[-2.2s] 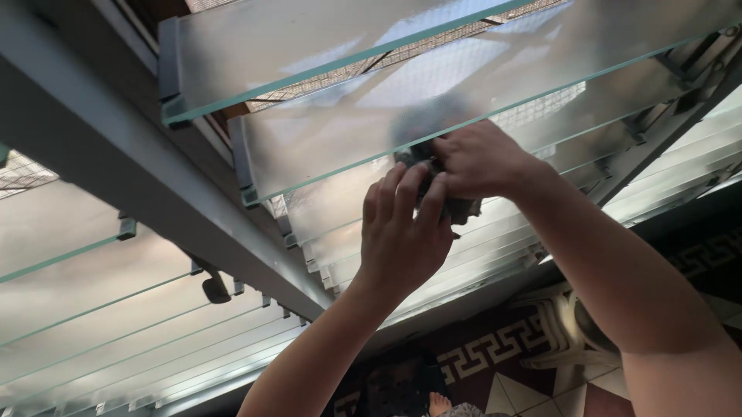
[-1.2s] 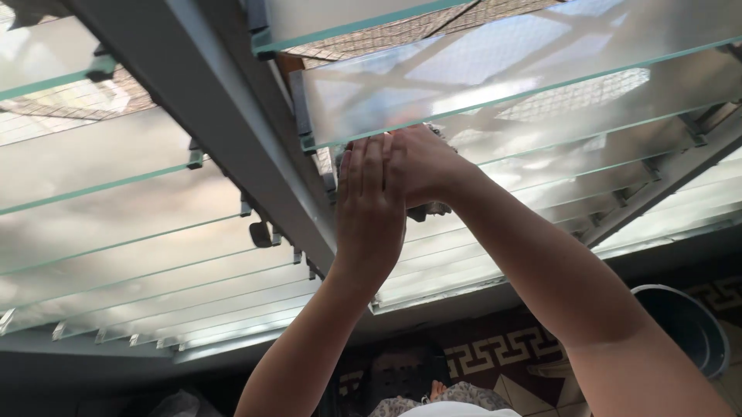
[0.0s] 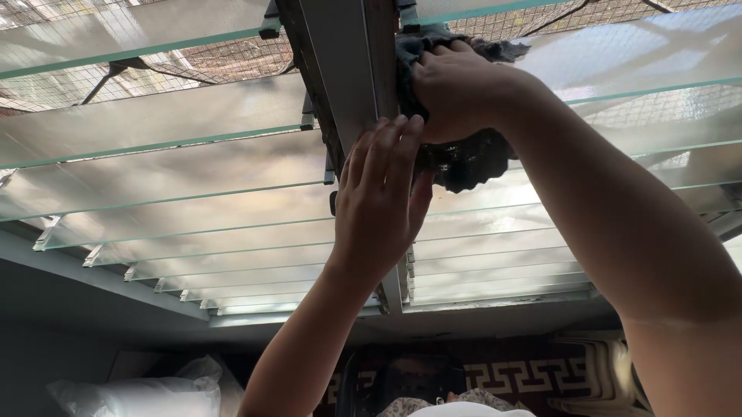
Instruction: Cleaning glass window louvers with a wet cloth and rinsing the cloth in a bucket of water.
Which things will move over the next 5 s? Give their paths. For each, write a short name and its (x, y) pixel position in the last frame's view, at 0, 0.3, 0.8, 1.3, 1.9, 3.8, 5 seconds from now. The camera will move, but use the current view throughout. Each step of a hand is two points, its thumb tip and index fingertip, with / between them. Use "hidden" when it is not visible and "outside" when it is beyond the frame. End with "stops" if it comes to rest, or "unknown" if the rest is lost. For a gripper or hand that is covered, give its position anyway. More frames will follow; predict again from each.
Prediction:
dark grey-green cloth: (461, 122) (464, 97) (427, 84) (700, 78) outside (720, 53) (739, 61)
left hand: (429, 173)/(416, 120) (418, 169)/(403, 121) (467, 167)/(463, 116) (586, 158)/(613, 97) (653, 180)/(694, 123) (574, 160)/(596, 103) (513, 156)/(509, 136)
right hand: (425, 138)/(431, 88) (466, 130)/(476, 126) (430, 135)/(439, 114) (713, 106)/(703, 81) outside (710, 27)/outside (717, 87)/outside

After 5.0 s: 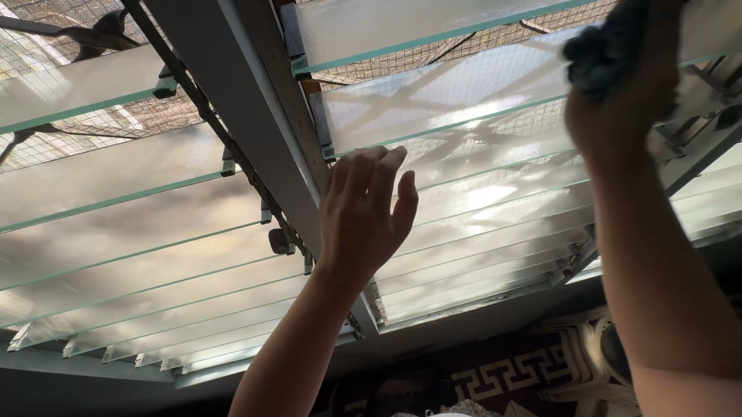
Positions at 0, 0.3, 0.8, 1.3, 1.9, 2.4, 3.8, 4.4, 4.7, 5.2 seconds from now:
dark grey-green cloth: (609, 52) (359, 83) (605, 96) outside (642, 160) (428, 187) (422, 190) (638, 140) (640, 150) (585, 138)
left hand: (412, 173)/(402, 156) (370, 180)/(377, 171) (508, 168)/(520, 152) (570, 176)/(579, 155) (520, 179)/(521, 152) (381, 182)/(390, 159) (379, 182)/(374, 161) (497, 196)/(500, 171) (517, 192)/(521, 168) (530, 179)/(534, 155)
right hand: (598, 77)/(635, 40) (351, 139)/(355, 89) (620, 67)/(627, 53) outside (606, 92)/(616, 73) (375, 174)/(396, 181) (411, 161)/(406, 147) (606, 120)/(598, 112) (654, 124)/(644, 117) (579, 123)/(584, 107)

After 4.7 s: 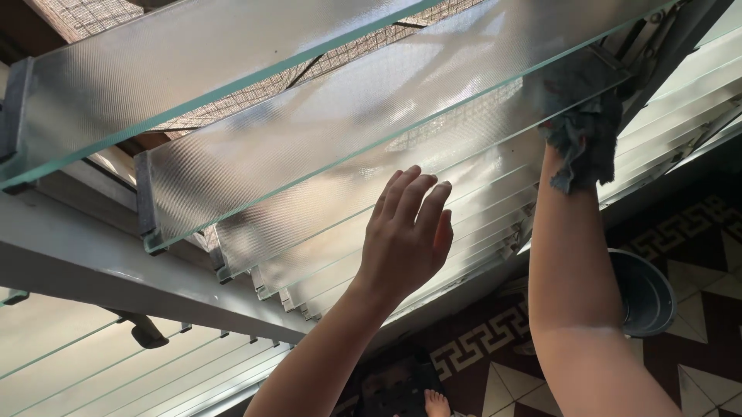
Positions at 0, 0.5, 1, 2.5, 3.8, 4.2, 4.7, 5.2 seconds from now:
dark grey-green cloth: (582, 122) (520, 121) (553, 102) (536, 146) (327, 227) (310, 225) (398, 178) (330, 200)
left hand: (446, 211)/(445, 184) (460, 192)/(458, 164) (471, 211)/(474, 186) (437, 215)/(436, 197) (250, 283)/(244, 263) (263, 273)/(257, 254) (227, 295)/(223, 274) (233, 287)/(223, 271)
right hand: (593, 90)/(581, 84) (511, 103)/(514, 84) (567, 98)/(560, 76) (528, 105)/(539, 108) (272, 253)/(276, 233) (279, 269)/(268, 250) (383, 165)/(395, 155) (263, 234)/(280, 233)

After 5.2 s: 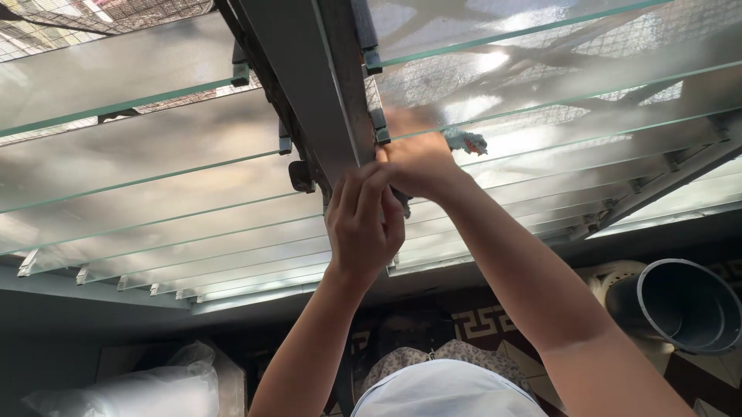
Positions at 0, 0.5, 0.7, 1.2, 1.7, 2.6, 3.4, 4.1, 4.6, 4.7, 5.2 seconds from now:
dark grey-green cloth: (458, 145) (552, 150) (639, 139) (707, 138) (687, 131) (606, 141) (458, 169) (438, 168) (436, 205) (450, 217) (436, 156)
left hand: (385, 188)/(391, 167) (491, 179)/(502, 163) (533, 181)/(544, 167) (597, 164)/(610, 143) (604, 161)/(611, 135) (599, 146)/(602, 114) (404, 173)/(418, 142) (368, 194)/(378, 162) (370, 193)/(379, 162) (371, 191)/(379, 161) (371, 203)/(378, 176)
right hand: (383, 161)/(396, 165) (543, 117)/(558, 86) (638, 98)/(653, 90) (739, 133)/(731, 115) (726, 124)/(721, 97) (642, 124)/(631, 105) (461, 172)/(447, 148) (447, 136)/(425, 129) (425, 197)/(422, 179) (457, 186)/(436, 184) (386, 164)/(398, 171)

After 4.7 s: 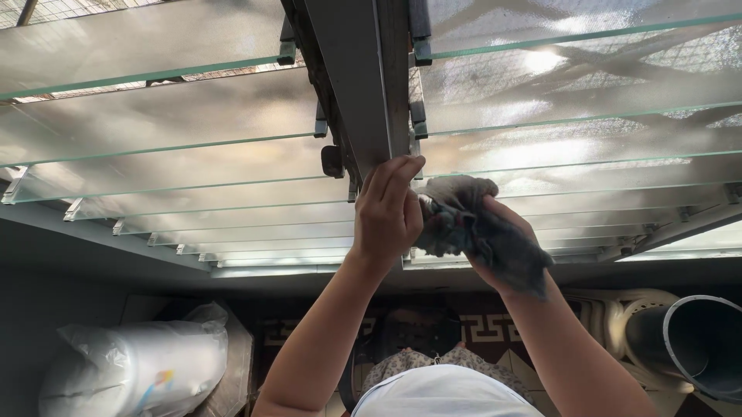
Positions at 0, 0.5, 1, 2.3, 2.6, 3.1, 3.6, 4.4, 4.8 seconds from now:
dark grey-green cloth: (478, 226) (474, 162) (465, 161) (608, 179) (718, 187) outside (705, 197) outside outside
frosted glass louver slat: (580, 81) (580, 81) (580, 81) (580, 81) (580, 81) (580, 81) (580, 81) (580, 81) (572, 146)
left hand: (404, 187)/(420, 159) (402, 200)/(416, 173) (403, 195)/(415, 169) (568, 199)/(590, 177) (607, 206)/(615, 192) (599, 209)/(607, 192) (597, 210)/(613, 190) (585, 213)/(601, 183) (593, 213)/(602, 185)
right hand: (490, 196)/(468, 190) (420, 162)/(431, 171) (431, 180)/(434, 182) (588, 191)/(593, 197) (712, 186)/(713, 190) outside (661, 178)/(670, 183) outside outside

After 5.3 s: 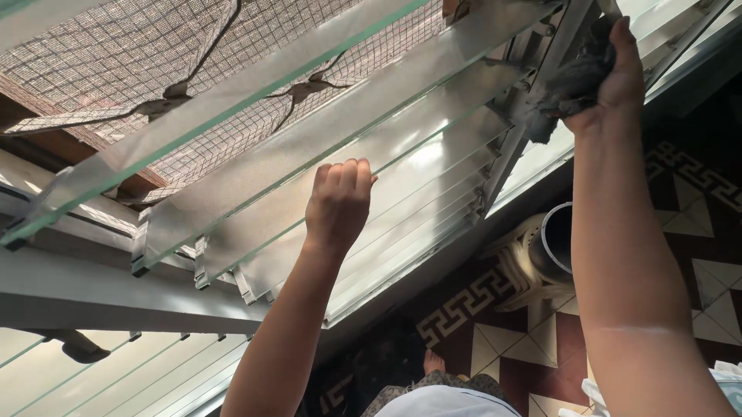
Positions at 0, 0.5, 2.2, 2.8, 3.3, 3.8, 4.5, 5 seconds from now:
dark grey-green cloth: (568, 83) (603, 42) (238, 133) (158, 161) outside (64, 70) (21, 72) outside
frosted glass louver slat: (220, 104) (280, 97) outside stops
frosted glass louver slat: (342, 127) (357, 130) (150, 199) stops
frosted glass louver slat: (377, 153) (387, 162) (397, 135) stops
frosted glass louver slat: (41, 17) (139, 48) outside stops
left hand: (375, 180)/(364, 159) (358, 176)/(374, 154) (167, 219)/(163, 197) (91, 288)/(72, 274) (102, 290)/(85, 276) (101, 296)/(77, 280) (60, 289)/(21, 276) (1, 306)/outside
right hand: (628, 22)/(596, 8) outside (206, 167)/(189, 142) (124, 196)/(98, 158) (285, 23)/outside (43, 146)/(2, 110) (22, 122)/outside outside

